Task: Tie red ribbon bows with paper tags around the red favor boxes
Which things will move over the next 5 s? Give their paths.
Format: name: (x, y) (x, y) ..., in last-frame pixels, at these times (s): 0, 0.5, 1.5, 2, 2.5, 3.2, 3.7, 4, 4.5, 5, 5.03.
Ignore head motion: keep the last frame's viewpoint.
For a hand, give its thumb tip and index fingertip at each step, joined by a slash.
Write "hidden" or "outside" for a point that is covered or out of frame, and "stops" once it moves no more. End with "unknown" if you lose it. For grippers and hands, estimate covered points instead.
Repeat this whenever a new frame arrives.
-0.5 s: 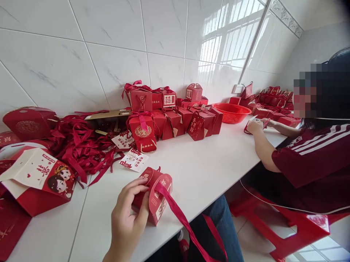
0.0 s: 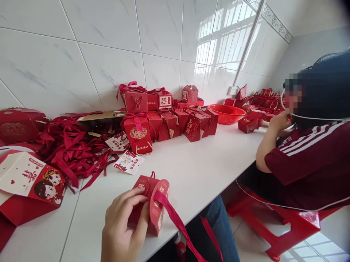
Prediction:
red favor box with rounded flaps and cord handles: (151, 203) (132, 226) (133, 233) (135, 230) (138, 233) (143, 230) (153, 222) (153, 222) (155, 222) (160, 220) (160, 220)
red satin ribbon: hidden (147, 204) (152, 202) (151, 205) (152, 205) (149, 205) (145, 207) (163, 203) (166, 201) (167, 206) (167, 207)
left hand: (146, 205)/(148, 201) (107, 225)/(104, 222) (112, 232)/(110, 222) (112, 231)/(109, 223) (116, 234)/(112, 224) (122, 212)/(124, 227) (60, 240)/(46, 250) (121, 209)/(122, 208) (131, 211)/(127, 232) (129, 218)/(117, 241) (129, 219)/(117, 242)

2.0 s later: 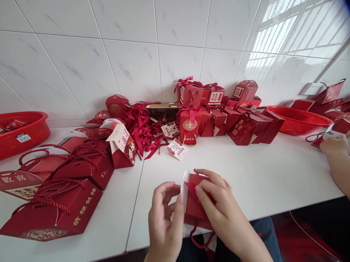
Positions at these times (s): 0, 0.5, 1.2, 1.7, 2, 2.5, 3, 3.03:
red favor box with rounded flaps and cord handles: (196, 202) (199, 205) (200, 205) (207, 203) stops
red satin ribbon: (192, 188) (194, 188) (191, 187) (184, 187) (203, 191) (204, 190) (204, 195) (204, 195)
left hand: (182, 194)/(175, 187) (186, 197)/(178, 189) (189, 183)/(187, 195) (142, 184)/(134, 187) (183, 180)/(179, 180) (189, 186)/(183, 200) (184, 190)/(174, 203) (184, 190)/(173, 203)
right hand: (198, 187)/(198, 203) (201, 188)/(196, 200) (197, 193)/(195, 206) (230, 200)/(224, 185) (228, 197)/(222, 190) (228, 195)/(234, 214) (227, 186)/(237, 206) (226, 186)/(237, 206)

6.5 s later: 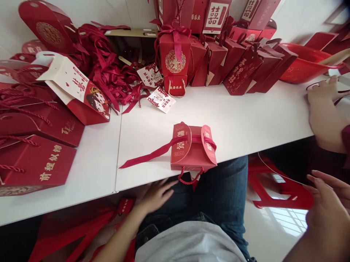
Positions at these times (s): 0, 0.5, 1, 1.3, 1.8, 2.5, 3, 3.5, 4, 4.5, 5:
red satin ribbon: (178, 140) (178, 140) (178, 140) (178, 140) (180, 142) (188, 142) (192, 140) (189, 135) (193, 137) (235, 53) (197, 116)
left hand: (171, 192)/(174, 184) (156, 181)/(157, 178) unknown

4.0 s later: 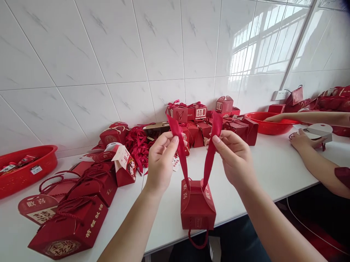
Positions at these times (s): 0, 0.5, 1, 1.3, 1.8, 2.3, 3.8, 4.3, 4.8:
red favor box with rounded flaps and cord handles: (197, 205) (197, 205) (197, 205) (197, 205) (197, 205) (197, 205) (201, 205) (203, 210) (216, 214)
red satin ribbon: (189, 185) (198, 153) (191, 175) (189, 175) (196, 185) (197, 193) (200, 196) (201, 201) (215, 201)
left hand: (178, 138)/(183, 137) (196, 153)/(186, 132) (189, 163)/(189, 151) (186, 161)/(189, 151) (151, 177)/(152, 163) (175, 187)/(176, 180) (197, 197)/(193, 198) (177, 199)/(180, 204) (199, 206)/(206, 214)
right hand: (214, 138)/(212, 137) (204, 153)/(198, 153) (203, 169)/(193, 172) (204, 170)/(191, 171) (249, 181)/(246, 181) (229, 190)/(226, 176) (210, 192)/(222, 203) (231, 197)/(239, 206) (234, 187)/(234, 193)

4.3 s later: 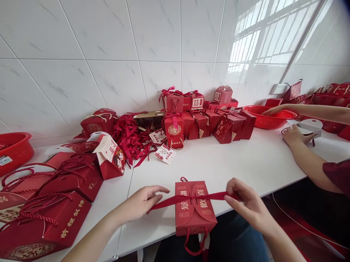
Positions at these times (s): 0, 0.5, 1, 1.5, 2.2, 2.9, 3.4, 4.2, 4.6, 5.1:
red favor box with rounded flaps and cord handles: (194, 208) (209, 217) (209, 227) (205, 233) (194, 208) (190, 209) (187, 206) (182, 207) stops
red satin ribbon: (193, 198) (208, 200) (211, 204) (207, 208) (192, 189) (191, 190) (188, 194) (183, 194) (184, 194) (179, 196)
left hand: (167, 195)/(170, 200) (190, 207)/(197, 214) (189, 208)/(208, 208) (198, 208)/(192, 225) (182, 195)/(193, 193) (185, 195)/(192, 199) (171, 185)/(170, 190) (167, 180)/(163, 184) (162, 181)/(161, 178) (174, 196)/(176, 198)
right hand: (225, 195)/(233, 203) (230, 186)/(229, 192) (228, 192)/(220, 190) (221, 197)/(219, 204) (191, 194)/(196, 201) (198, 202)/(194, 202) (210, 199)/(204, 203) (214, 209)/(207, 212) (210, 202)/(206, 189) (184, 193)/(178, 194)

